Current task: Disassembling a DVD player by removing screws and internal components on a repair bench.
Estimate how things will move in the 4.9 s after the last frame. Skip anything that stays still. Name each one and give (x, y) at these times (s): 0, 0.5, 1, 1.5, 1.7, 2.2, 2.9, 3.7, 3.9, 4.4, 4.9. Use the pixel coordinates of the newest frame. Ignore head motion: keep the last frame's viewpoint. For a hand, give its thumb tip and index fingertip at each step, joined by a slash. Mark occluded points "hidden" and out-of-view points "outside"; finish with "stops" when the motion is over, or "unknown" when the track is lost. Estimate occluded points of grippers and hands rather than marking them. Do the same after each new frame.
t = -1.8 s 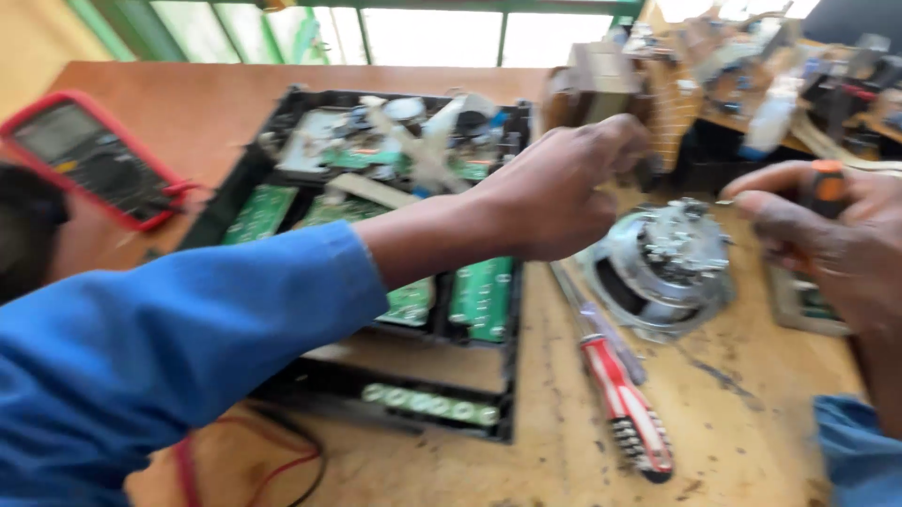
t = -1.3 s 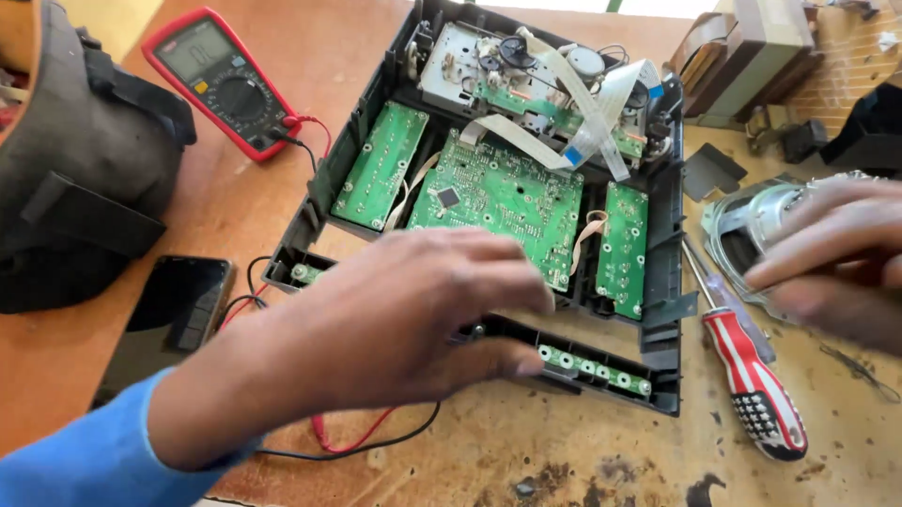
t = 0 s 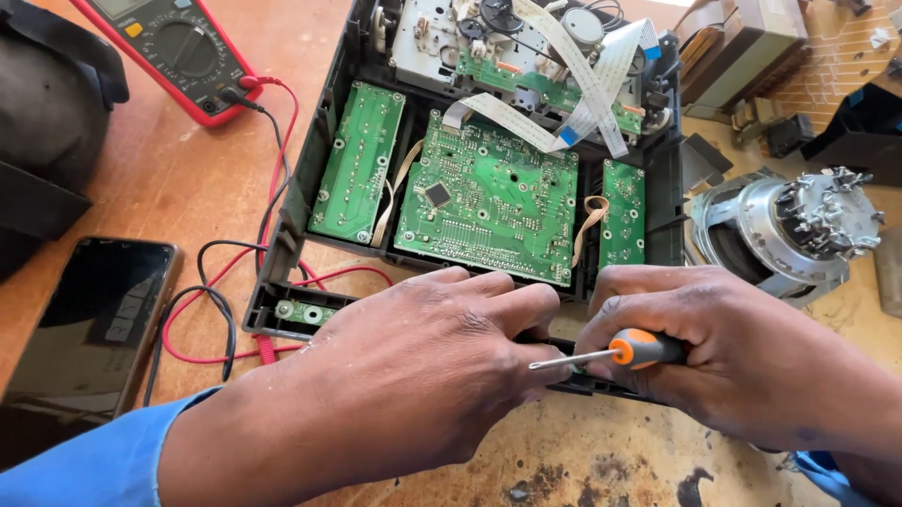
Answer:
orange and black screwdriver: (637, 349) (620, 357) (621, 356) (623, 366) (620, 359) (627, 357) (747, 332) (741, 374) (748, 372) (749, 351) (735, 361)
left hand: (516, 397)/(527, 389) (497, 401)/(549, 377) (504, 397)/(541, 388) (515, 395)/(534, 397) (504, 399)/(544, 391) (491, 403)/(552, 383) (515, 399)/(582, 377) (515, 397)/(576, 381) (513, 401)/(573, 384) (498, 399)/(534, 391) (505, 397)/(538, 394)
right hand: (592, 369)/(590, 380) (584, 367)/(570, 375) (585, 356)/(578, 380) (607, 380)/(581, 373) (598, 364)/(578, 367) (600, 354)/(577, 368) (779, 372)/(784, 342) (756, 413)/(781, 376) (741, 403)/(775, 344) (707, 361)/(780, 334) (797, 375)/(769, 317)

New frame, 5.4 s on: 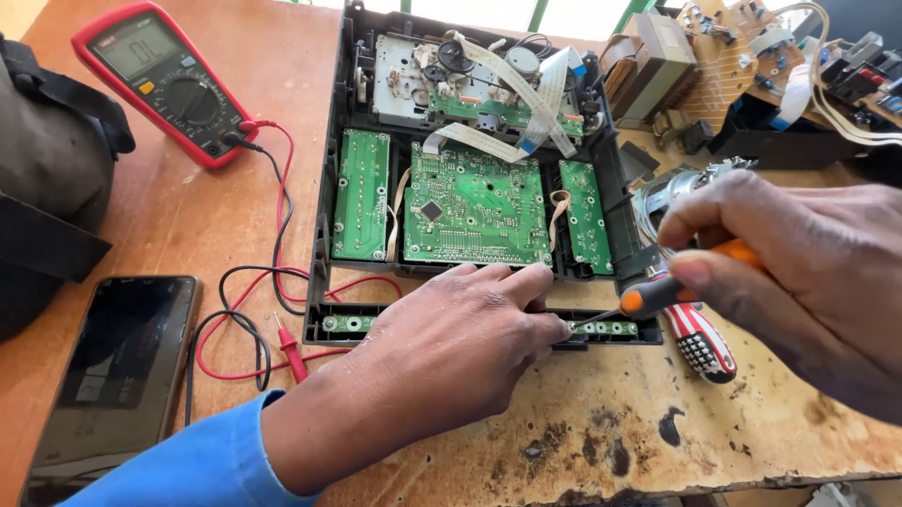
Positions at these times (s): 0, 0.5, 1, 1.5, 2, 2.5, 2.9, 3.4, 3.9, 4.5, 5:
orange and black screwdriver: (665, 289) (666, 295) (659, 298) (656, 302) (670, 302) (656, 306) (654, 306) (652, 299) (659, 305) (676, 285) (641, 166)
left hand: (533, 353)/(544, 353) (537, 353)/(549, 354) (537, 351)/(553, 351) (542, 351)/(550, 352) (541, 352)/(553, 347) (541, 350)/(554, 348) (542, 352)/(554, 347) (540, 353)/(556, 346) (541, 354)/(557, 347) (539, 356)/(570, 339) (525, 349)/(582, 324)
right hand: (691, 268)/(675, 244) (693, 275)/(683, 264) (680, 289)/(677, 263) (658, 294)/(664, 283) (689, 310)/(678, 272) (681, 301)/(674, 259) (673, 300)/(676, 267) (661, 289)/(672, 248) (673, 271)/(671, 246) (689, 254)/(682, 262) (657, 200)/(681, 179)

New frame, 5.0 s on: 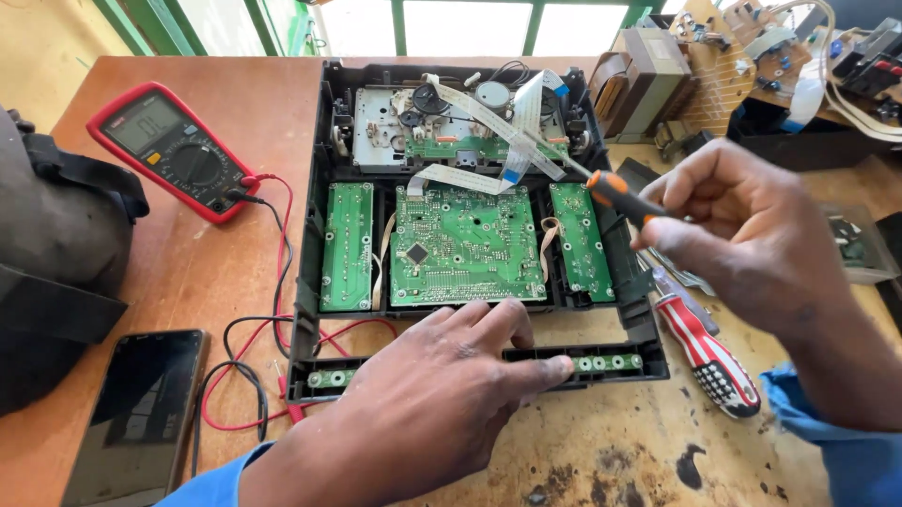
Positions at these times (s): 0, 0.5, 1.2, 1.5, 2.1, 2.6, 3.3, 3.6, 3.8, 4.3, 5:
orange and black screwdriver: (627, 201) (618, 230) (608, 232) (622, 215) (638, 190) (668, 182) (702, 195) (677, 210) (672, 215) (643, 277) (706, 223)
open black player chassis with green circuit boards: (468, 237) (476, 233) (473, 242) (473, 242) (481, 241) (498, 245) (498, 253) (488, 266) (481, 264) (438, 271) (486, 290)
left hand: (513, 402)/(574, 372) (530, 428)/(576, 374) (535, 429)/(559, 394) (538, 423)/(559, 396) (539, 416)/(571, 395) (580, 403)/(588, 367) (331, 286)/(253, 216) (332, 257)/(308, 237) (341, 252)/(328, 246) (254, 212)/(274, 174) (357, 160)/(379, 139)
right hand: (647, 237)/(671, 213) (639, 257)/(658, 236) (627, 254)/(652, 233) (649, 236)/(670, 211) (686, 192)/(679, 182) (720, 168)/(698, 173) (659, 192)/(655, 259) (635, 225)/(613, 226) (633, 238)/(621, 220) (599, 291)/(597, 305) (670, 216)/(656, 223)

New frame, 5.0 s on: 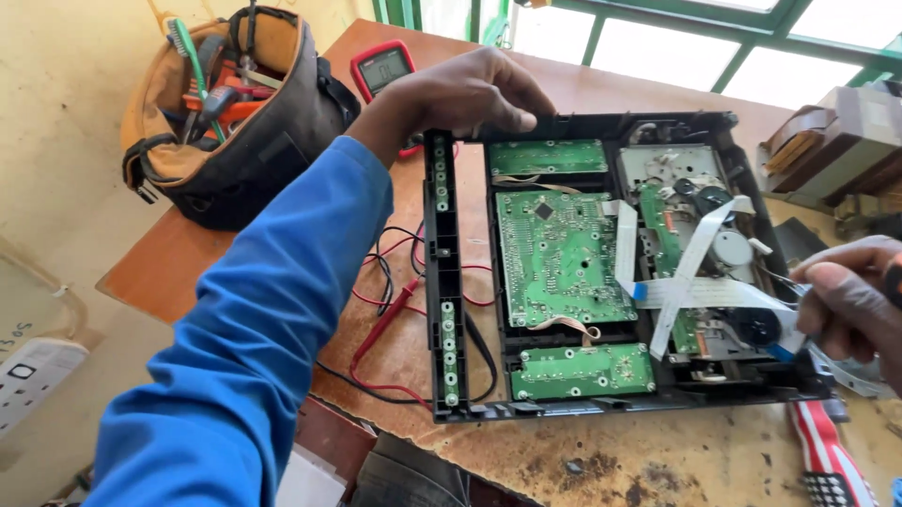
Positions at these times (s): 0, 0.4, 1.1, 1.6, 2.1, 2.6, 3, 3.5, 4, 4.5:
orange and black screwdriver: (860, 289) (847, 289) (824, 289) (843, 286) (839, 275) (871, 267) (837, 272) (843, 276) (851, 273) outside
open black player chassis with green circuit boards: (599, 263) (600, 260) (601, 255) (600, 258) (603, 259) (595, 263) (592, 261) (598, 253) (589, 233) (536, 186)
left hand: (533, 124)/(556, 114) (522, 104)/(513, 74) (444, 140)/(465, 124) (451, 136)/(469, 119) (476, 131)/(426, 103) (490, 151)/(452, 109) (488, 168)/(460, 140) (479, 148)/(474, 143) (482, 124)/(454, 116) (483, 84)/(482, 90)
right hand: (817, 268)/(798, 273) (796, 268)/(792, 277) (775, 272)/(776, 281) (789, 266)/(790, 272) (800, 259)/(809, 270) (839, 263)/(835, 274) (797, 270)/(785, 295) (819, 293)/(790, 293) (799, 271)/(800, 297) outside

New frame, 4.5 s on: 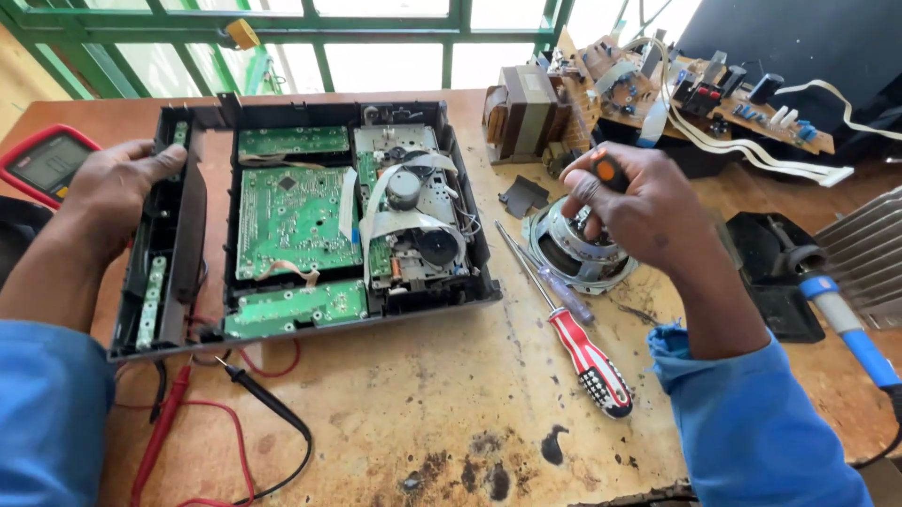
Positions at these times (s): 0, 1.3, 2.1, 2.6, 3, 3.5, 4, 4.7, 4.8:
orange and black screwdriver: (606, 170) (512, 252) (510, 240) (513, 244) (481, 212) (396, 148) (404, 130) (410, 147) (412, 149)
open black player chassis with green circuit boards: (310, 225) (313, 212) (320, 211) (327, 207) (292, 178) (239, 118) (255, 102) (264, 104) (266, 102)
red digital multimeter: (59, 169) (102, 186) (106, 194) (104, 192) (76, 211) outside (36, 164) (63, 166) (71, 168)
left hand: (182, 150)/(190, 155) (102, 169)/(78, 146) (115, 199)/(131, 189) (100, 194)/(120, 187) (67, 209)/(73, 156) (17, 213)/(55, 184) (133, 226)/(151, 195) (144, 223)/(156, 185) (145, 221)/(161, 181)
right hand: (570, 176)/(566, 192) (466, 242)/(487, 258) (473, 224)/(477, 263) (477, 221)/(483, 237) (452, 191)/(445, 211) (368, 126)/(373, 147) (375, 115)/(390, 125) (386, 131)/(401, 139) (388, 132)/(404, 139)

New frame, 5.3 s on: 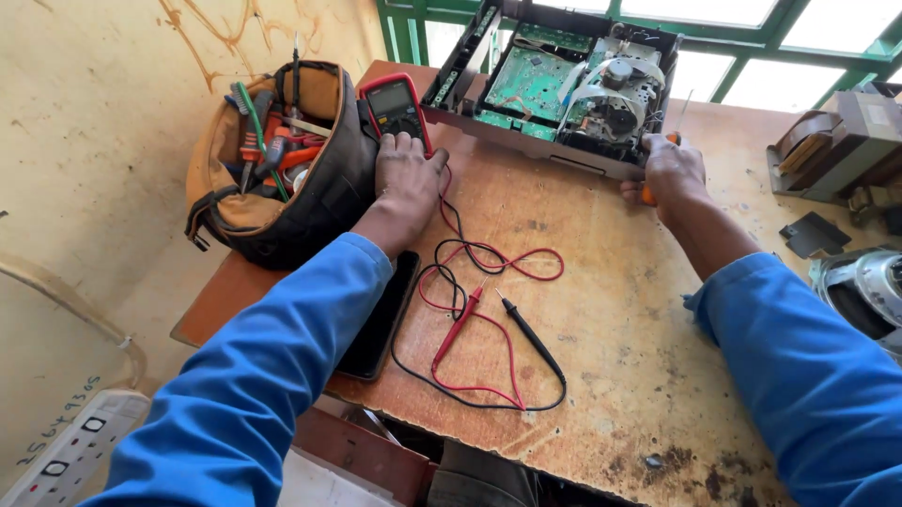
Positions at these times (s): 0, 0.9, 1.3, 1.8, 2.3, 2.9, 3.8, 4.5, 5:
orange and black screwdriver: (662, 158) (741, 252) (701, 304) (786, 277) (777, 297) (821, 320) outside outside outside
red digital multimeter: (396, 118) (421, 132) stops
red and black test leads with probes: (479, 313) (412, 173) (384, 145) (436, 158) stops
left hand: (435, 168)/(438, 158) (380, 119)/(394, 119) (528, 104)/(536, 103) (751, 233)/(734, 242) (813, 239)/(832, 273) (886, 368)/(839, 327) outside outside outside
right hand: (650, 138)/(655, 150) (699, 256)/(679, 263) (676, 320)/(657, 321) (792, 292)/(796, 277) (844, 321)/(844, 307) (896, 293)/outside outside unknown

